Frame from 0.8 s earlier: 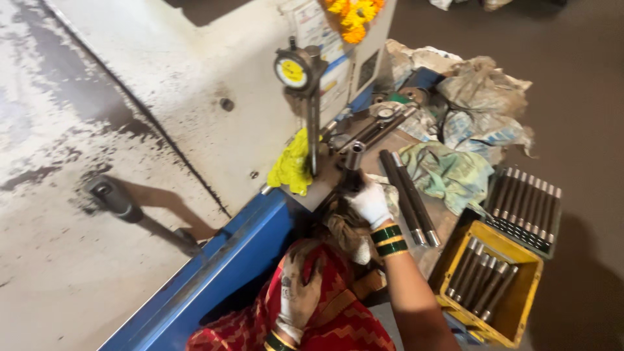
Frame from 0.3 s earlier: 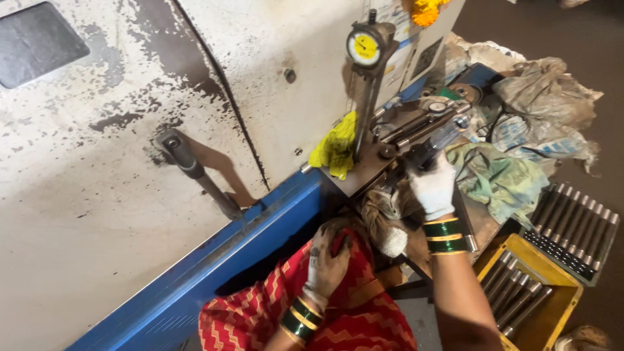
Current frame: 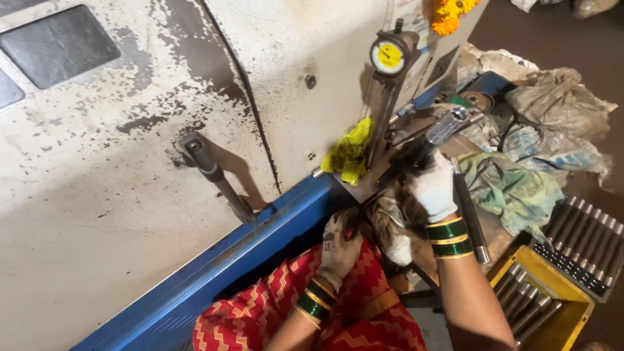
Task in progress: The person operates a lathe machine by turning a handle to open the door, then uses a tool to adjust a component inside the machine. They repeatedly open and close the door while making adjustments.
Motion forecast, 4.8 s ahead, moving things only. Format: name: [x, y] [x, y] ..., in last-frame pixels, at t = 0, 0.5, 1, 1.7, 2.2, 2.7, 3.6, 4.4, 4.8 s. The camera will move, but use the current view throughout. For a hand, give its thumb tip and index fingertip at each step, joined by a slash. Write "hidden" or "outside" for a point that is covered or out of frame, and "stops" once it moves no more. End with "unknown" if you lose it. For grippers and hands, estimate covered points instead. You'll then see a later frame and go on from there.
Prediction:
dark metal tube with shiny ends: [422, 148] [374, 155] [377, 150] [377, 139] [377, 132] [377, 131] [375, 149] [367, 164] [366, 170]
left hand: [361, 227]/[355, 210] [362, 198]/[348, 184] [365, 197]/[353, 176] [362, 184]/[352, 170] [363, 178]/[353, 163] [363, 177]/[352, 162] [365, 186]/[359, 169] [367, 189]/[354, 172] [369, 190]/[357, 172]
right hand: [404, 162]/[407, 151] [357, 165]/[369, 139] [355, 166]/[366, 148] [356, 156]/[368, 137] [356, 149]/[369, 130] [354, 147]/[365, 131] [378, 162]/[388, 140] [426, 119]/[441, 125] [425, 119]/[437, 126]

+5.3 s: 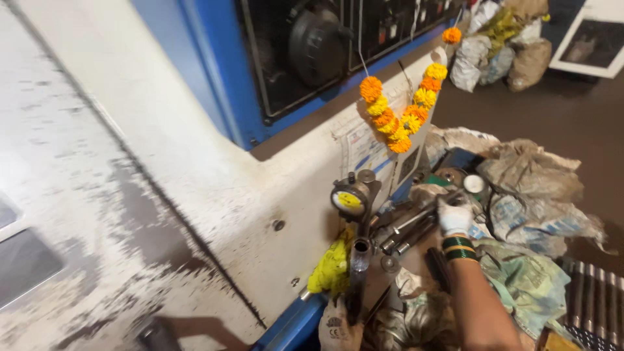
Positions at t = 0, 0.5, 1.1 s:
bore gauge with white dial: [438, 207] [505, 176] [434, 174]
left hand: [366, 310]/[341, 290] [340, 317]/[338, 289] [346, 260]/[367, 240]
right hand: [436, 191]/[457, 192] [504, 162]/[518, 159] [407, 184]/[427, 159]

